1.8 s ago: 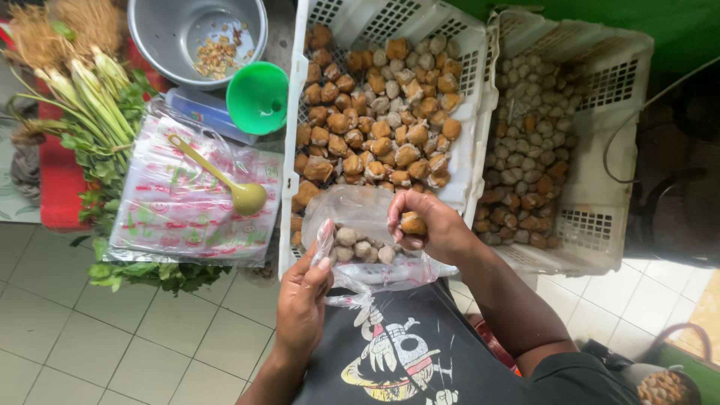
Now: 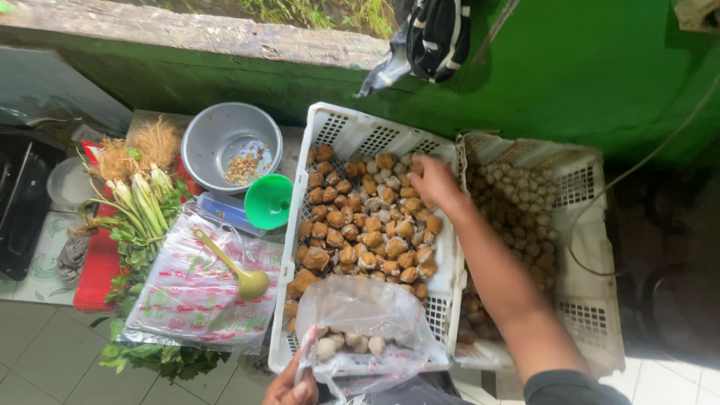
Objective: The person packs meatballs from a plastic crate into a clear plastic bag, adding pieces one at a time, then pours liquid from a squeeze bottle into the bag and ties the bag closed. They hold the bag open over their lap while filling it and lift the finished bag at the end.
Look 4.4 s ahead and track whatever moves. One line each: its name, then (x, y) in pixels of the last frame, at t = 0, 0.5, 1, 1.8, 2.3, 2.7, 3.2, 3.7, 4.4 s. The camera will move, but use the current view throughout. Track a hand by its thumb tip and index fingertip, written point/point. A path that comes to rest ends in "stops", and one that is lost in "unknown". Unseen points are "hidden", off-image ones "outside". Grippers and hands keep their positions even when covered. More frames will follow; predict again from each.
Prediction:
right hand: (400, 173)/(405, 156) (405, 160)/(414, 133) (370, 298)/(362, 290) (400, 161)/(407, 154) (363, 268)/(356, 263) (400, 168)/(395, 156) (373, 297)/(359, 290) (395, 163)/(393, 151) (371, 328)/(347, 307)

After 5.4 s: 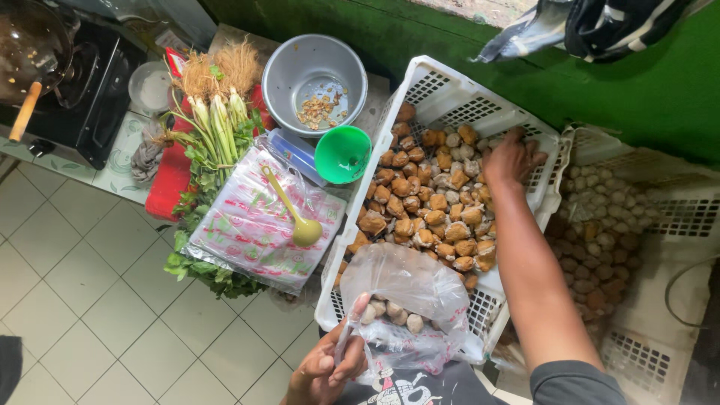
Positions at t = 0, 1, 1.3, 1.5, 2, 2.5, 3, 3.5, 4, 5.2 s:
clear plastic bag: (405, 304) (407, 305) (412, 316) (402, 321) (373, 325) (371, 326) (376, 332) (391, 333) (400, 332) (369, 323)
translucent blue squeeze bottle: (296, 156) (296, 156) (296, 156) (296, 156) (296, 156) (300, 151) (293, 147) (353, 219) (434, 237) (442, 366)
green plastic funnel: (343, 154) (343, 154) (343, 154) (343, 154) (343, 154) (343, 154) (341, 117) (331, 164) stops
left hand: (325, 360)/(365, 302) (322, 358)/(378, 295) (329, 394)/(396, 306) outside/(411, 327) outside/(384, 354) outside/(385, 344) outside/(386, 341) outside/(376, 324) outside/(368, 321) (349, 349)/(380, 292)
right hand: (482, 145)/(518, 122) (380, 328)/(368, 308) (453, 370)/(456, 339) (480, 380)/(466, 354) (318, 167)/(317, 150) (305, 175)/(325, 137) (320, 167)/(318, 122) (381, 237)/(386, 166) (403, 284)/(405, 232) (398, 368)/(429, 322)

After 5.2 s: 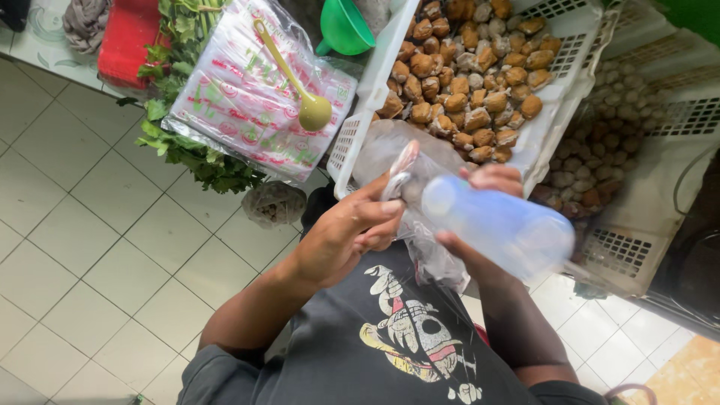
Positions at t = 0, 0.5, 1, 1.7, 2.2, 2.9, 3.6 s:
clear plastic bag: (411, 186) (416, 184) (423, 164) (404, 149) (400, 169) (399, 170) (506, 172)
translucent blue squeeze bottle: (495, 223) (478, 205) (506, 199) (490, 213) (549, 92) (297, 9) (297, 9)
left hand: (394, 208)/(418, 157) (434, 264)/(457, 183) (446, 213)/(469, 152) (429, 197)/(458, 140) (393, 255)/(427, 171) (412, 247)/(427, 171) (651, 75)/(590, 92)
right hand: (431, 239)/(470, 189) (438, 209)/(460, 176) (457, 212)/(488, 171) (452, 212)/(469, 181) (530, 124)/(507, 82) (389, 78)/(385, 32) (576, 195)/(558, 199)

